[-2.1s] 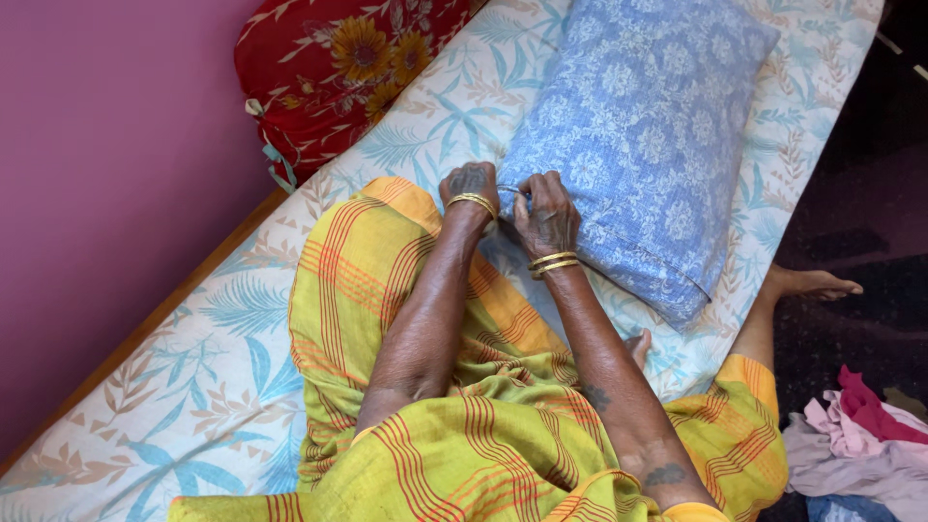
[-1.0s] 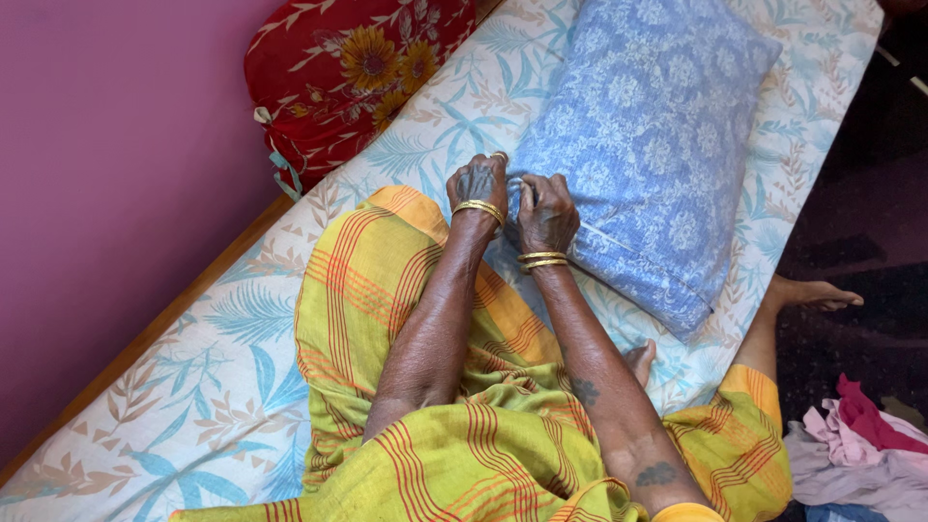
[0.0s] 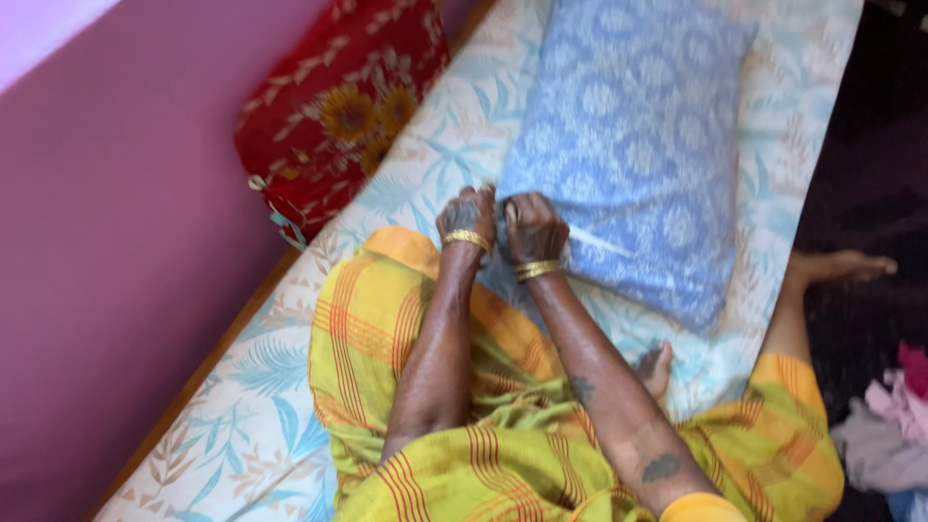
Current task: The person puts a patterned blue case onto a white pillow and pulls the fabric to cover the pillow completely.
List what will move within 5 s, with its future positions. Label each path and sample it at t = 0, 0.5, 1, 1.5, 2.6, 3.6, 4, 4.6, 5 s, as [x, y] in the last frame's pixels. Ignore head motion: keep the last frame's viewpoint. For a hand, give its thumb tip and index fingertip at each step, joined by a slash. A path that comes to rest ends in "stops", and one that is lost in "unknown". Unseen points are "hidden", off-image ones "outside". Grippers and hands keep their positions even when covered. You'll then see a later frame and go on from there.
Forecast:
pillow in blue patterned pillowcase: [629, 142] [630, 157] [649, 147] [644, 154] [645, 154] [638, 151] [634, 151] [635, 152] [626, 152]
left hand: [485, 198]/[489, 198] [480, 206]/[484, 203] [495, 212]/[490, 200] [521, 200]/[521, 198] [557, 251]/[553, 248] [558, 244]/[565, 235] [556, 260]/[567, 239] [511, 211]/[507, 200] [501, 223]/[492, 214]
right hand: [511, 205]/[512, 203] [526, 237]/[533, 226] [535, 216]/[540, 209] [570, 249]/[576, 230] [599, 246]/[603, 237] [590, 237]/[591, 236] [592, 245]/[592, 238] [585, 245]/[586, 241] [581, 245]/[582, 241]

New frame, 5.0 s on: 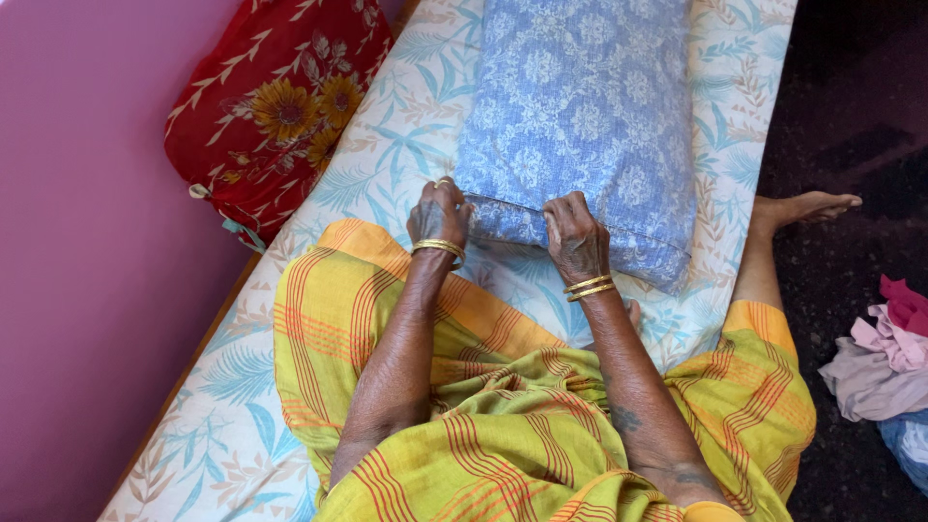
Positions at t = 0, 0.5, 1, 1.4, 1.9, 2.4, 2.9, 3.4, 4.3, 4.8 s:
pillow in blue patterned pillowcase: [580, 113] [580, 114] [576, 113] [593, 109] [600, 114] [587, 116] [583, 116] [581, 113] [602, 112] [591, 115]
left hand: [466, 205]/[455, 197] [469, 206]/[451, 193] [456, 192]/[453, 176] [456, 198]/[459, 196] [450, 198]/[450, 194] [449, 199]/[446, 189] [430, 203]/[427, 201] [425, 213]/[424, 210] [549, 219]/[560, 198] [537, 227]/[548, 221]
right hand: [548, 215]/[549, 211] [506, 206]/[496, 184] [496, 204]/[491, 203] [503, 211]/[499, 205] [672, 248]/[673, 230] [678, 259]/[682, 254] [680, 253]/[681, 249] [682, 261]/[683, 260] [636, 239]/[644, 224] [640, 243]/[640, 240]

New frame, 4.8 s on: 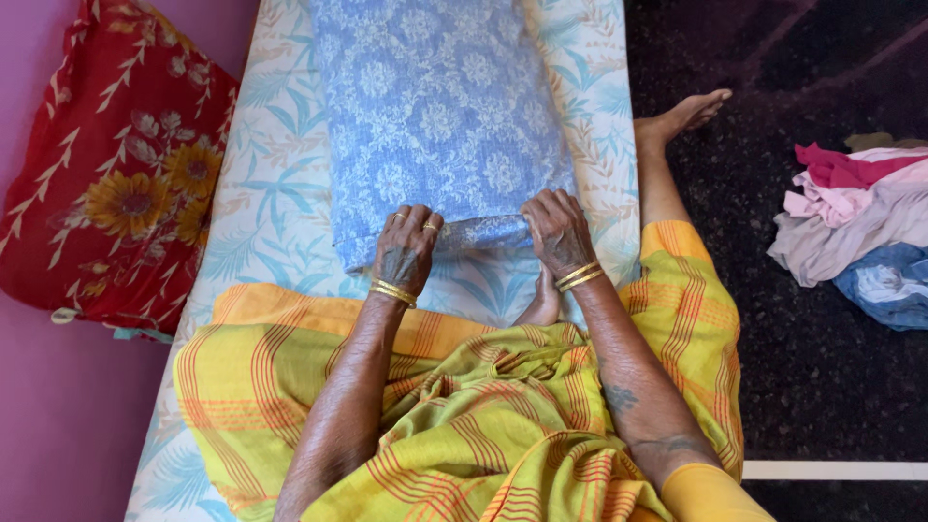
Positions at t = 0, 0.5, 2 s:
right hand: [530, 214]/[528, 211] [479, 246]/[479, 225] [484, 196]/[486, 190]

